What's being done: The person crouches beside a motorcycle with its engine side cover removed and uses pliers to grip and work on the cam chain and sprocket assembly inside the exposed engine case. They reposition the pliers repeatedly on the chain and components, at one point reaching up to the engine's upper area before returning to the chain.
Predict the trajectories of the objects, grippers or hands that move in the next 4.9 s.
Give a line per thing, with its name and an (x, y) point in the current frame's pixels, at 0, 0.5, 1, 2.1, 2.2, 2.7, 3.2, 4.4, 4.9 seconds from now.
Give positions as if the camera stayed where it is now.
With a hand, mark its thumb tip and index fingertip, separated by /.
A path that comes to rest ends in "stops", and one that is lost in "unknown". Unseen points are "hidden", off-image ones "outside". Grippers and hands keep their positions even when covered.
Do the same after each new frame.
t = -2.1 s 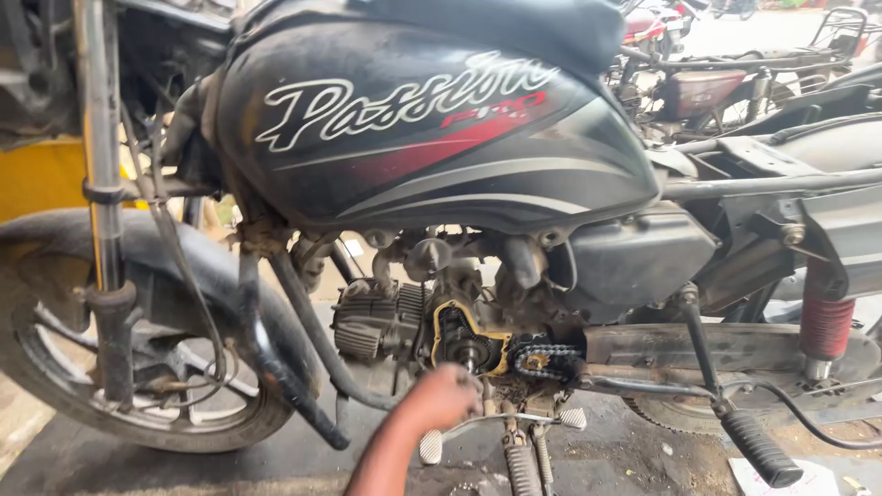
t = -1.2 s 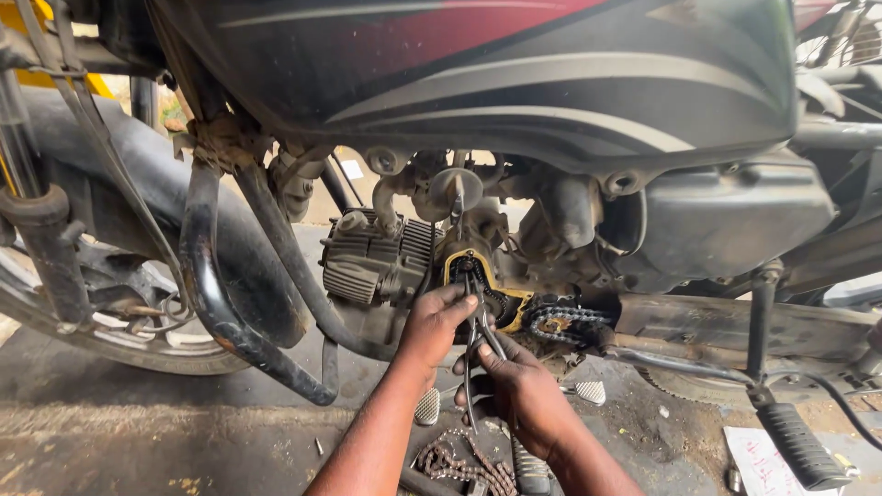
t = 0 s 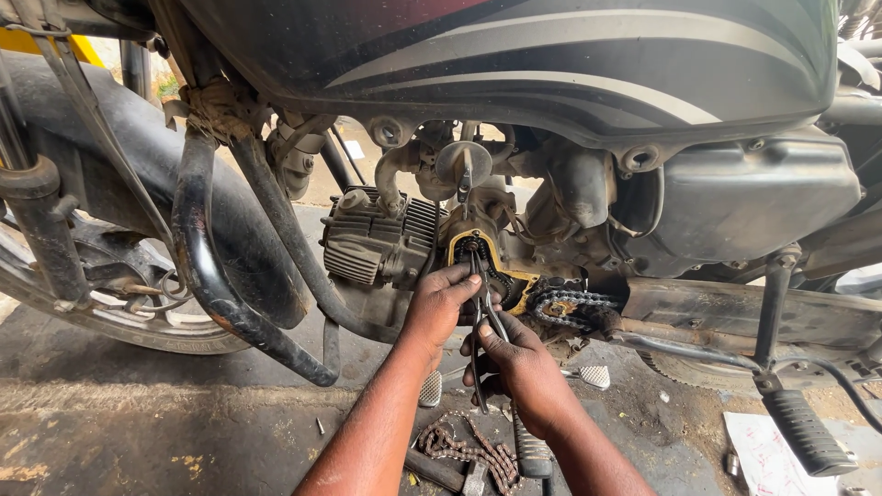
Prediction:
metal circlip pliers: (484, 311) (483, 312) (476, 305) (473, 298) (473, 298) (472, 296) (476, 300) (470, 300) (464, 297)
left hand: (477, 277)/(491, 281) (477, 277)/(492, 282) (463, 300)/(466, 327) (463, 296)/(473, 313) (463, 296)/(473, 315) (460, 294)/(467, 313) (466, 303)/(472, 322) (458, 300)/(468, 326) (453, 300)/(467, 317)
right hand: (483, 328)/(470, 319) (484, 323)/(470, 312) (475, 311)/(460, 327) (479, 299)/(470, 322) (478, 298)/(468, 323) (482, 293)/(474, 322) (480, 304)/(464, 321) (478, 301)/(462, 324) (471, 302)/(455, 315)

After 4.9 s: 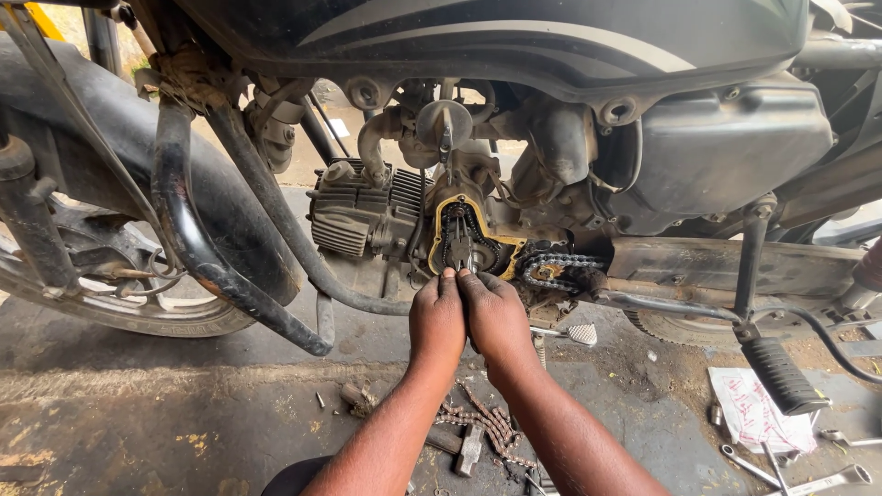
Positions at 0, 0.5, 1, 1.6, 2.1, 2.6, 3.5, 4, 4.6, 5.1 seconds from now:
left hand: (448, 270)/(462, 288) (448, 267)/(464, 280) (448, 267)/(467, 279) (456, 249)/(470, 269) (463, 248)/(476, 263) (459, 224)/(474, 232) (459, 226)/(474, 235) (458, 227)/(471, 236) (463, 236)/(477, 241) (450, 284)/(428, 305)

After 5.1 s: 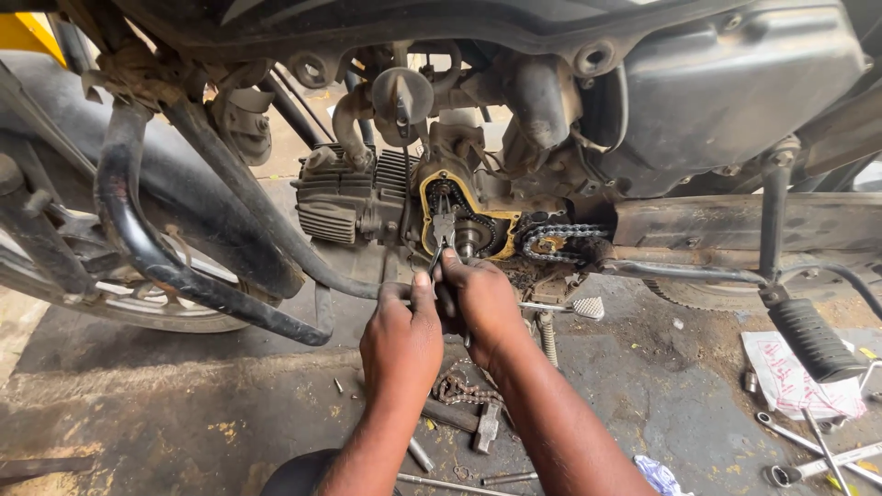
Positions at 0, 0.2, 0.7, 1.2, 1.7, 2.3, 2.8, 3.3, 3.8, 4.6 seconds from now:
metal circlip pliers: (444, 249) (444, 248) (444, 253) (441, 250) (440, 251) (437, 252) (474, 285) outside hidden hidden
left hand: (421, 274)/(407, 296) (427, 276)/(427, 289) (429, 277)/(431, 289) (425, 274)/(429, 288) (425, 277)/(428, 292) (415, 280)/(418, 294) (453, 308)/(448, 326) (441, 291)/(439, 283) (433, 198)/(434, 211) (426, 204)/(434, 211)
right hand: (449, 250)/(439, 271) (448, 248)/(440, 279) (439, 249)/(457, 291) (434, 248)/(445, 288) (436, 250)/(444, 293) (436, 254)/(446, 294) (482, 296)/(497, 316) outside (589, 494)/(585, 478) unknown

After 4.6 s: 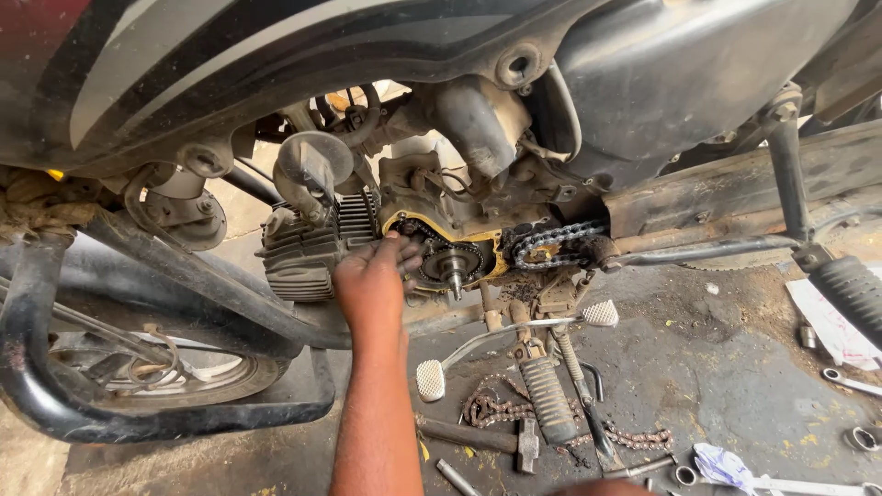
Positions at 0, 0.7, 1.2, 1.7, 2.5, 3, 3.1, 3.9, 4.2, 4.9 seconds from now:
thin metal screwdriver: hidden (437, 261) (437, 258) (435, 251) (440, 247) (440, 248) (439, 249) (422, 268) (418, 272) (417, 262)
left hand: (395, 236)/(406, 241) (408, 243)/(414, 235) (410, 240)/(418, 237) (412, 243)/(418, 240) (412, 244)/(418, 240) (408, 243)/(415, 242) (409, 243)/(415, 242) (414, 246)/(415, 242) stops

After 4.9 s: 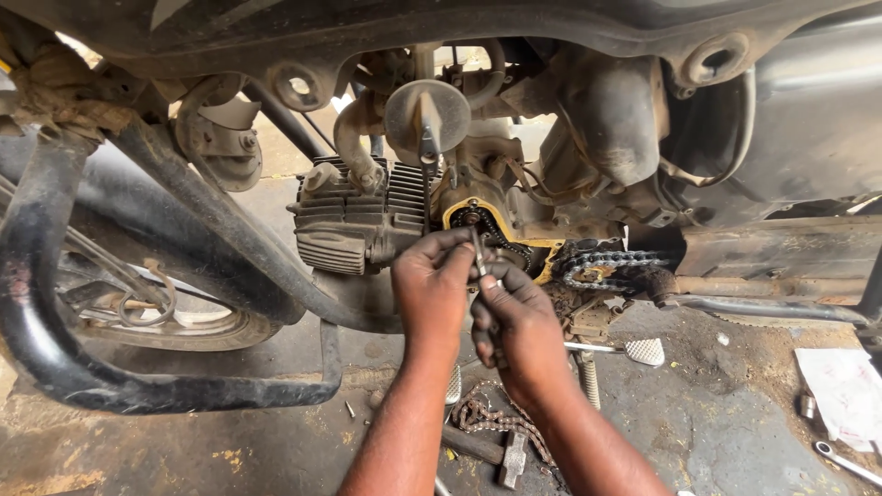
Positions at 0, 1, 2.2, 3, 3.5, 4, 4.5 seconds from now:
thin metal screwdriver: (481, 259) (501, 254) (500, 232) (509, 235) (495, 237) hidden hidden
left hand: (471, 245)/(476, 235) (463, 233)/(468, 230) (463, 222)/(472, 229) (493, 233)/(492, 238) (481, 235)/(484, 240) (471, 237)/(477, 244) (464, 212)/(469, 219)
right hand: (489, 277)/(476, 279) (502, 271)/(498, 269) (517, 253)/(523, 246) (520, 254)/(525, 244) (503, 251)/(524, 249) (522, 367)/(520, 364) outside

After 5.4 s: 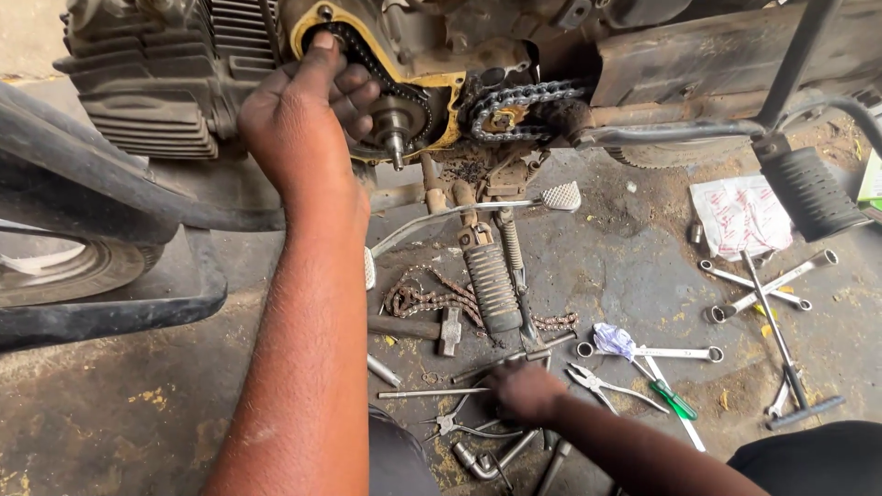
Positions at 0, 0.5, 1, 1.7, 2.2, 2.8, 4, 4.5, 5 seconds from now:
metal circlip pliers: (462, 426) hidden hidden (409, 127) (349, 114) (296, 99) (245, 100) (241, 102) (316, 187)
left hand: (321, 40)/(334, 55) (313, 27)/(331, 34) (328, 45)/(352, 49) (357, 64)/(391, 64) (347, 60)/(382, 54) (337, 58)/(382, 53) (338, 62)/(374, 61) (347, 60)/(377, 68) (369, 94)/(395, 87)

